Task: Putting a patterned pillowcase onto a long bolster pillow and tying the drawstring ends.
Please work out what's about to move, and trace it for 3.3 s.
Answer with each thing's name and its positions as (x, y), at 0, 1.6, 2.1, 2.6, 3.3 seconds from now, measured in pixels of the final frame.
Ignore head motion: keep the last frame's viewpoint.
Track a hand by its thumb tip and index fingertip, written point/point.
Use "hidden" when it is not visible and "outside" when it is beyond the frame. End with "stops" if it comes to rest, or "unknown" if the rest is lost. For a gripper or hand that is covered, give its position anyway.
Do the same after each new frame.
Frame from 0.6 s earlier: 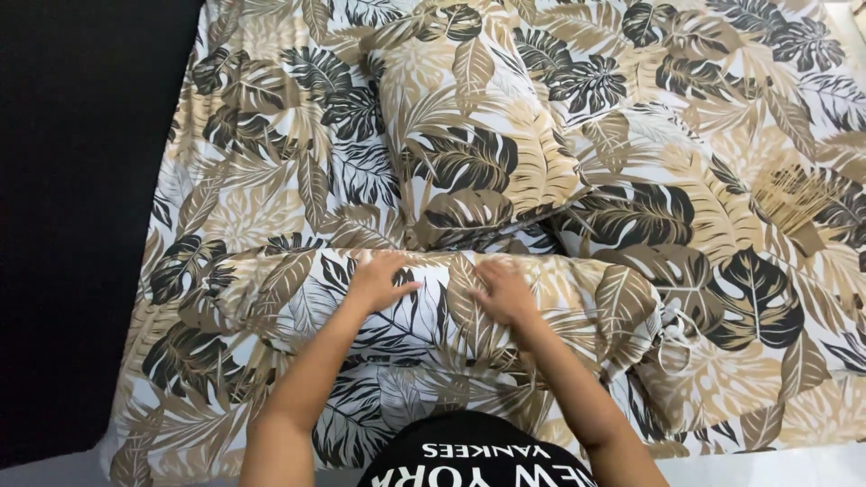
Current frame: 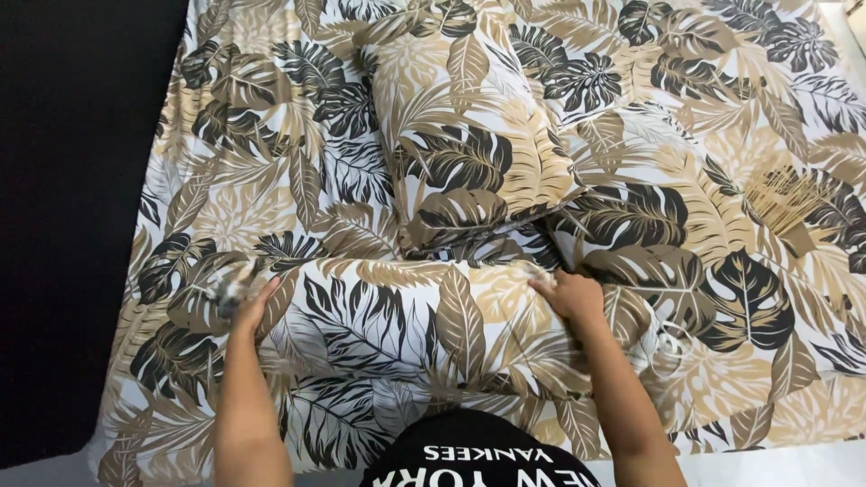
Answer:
leaf-patterned bolster pillow: (440, 322) (473, 290) (470, 294) (474, 302) (474, 302)
leaf-patterned rectangular pillow: (463, 119) (459, 98) (461, 87) (501, 212) (478, 249)
left hand: (284, 276)/(256, 293) (408, 230)/(385, 217) (404, 224)/(385, 214) (363, 220)/(365, 215) (555, 363)/(540, 262)
right hand: (523, 280)/(552, 284) (484, 171)/(490, 186) (482, 115)/(480, 120) (535, 235)/(521, 223) (514, 318)/(513, 302)

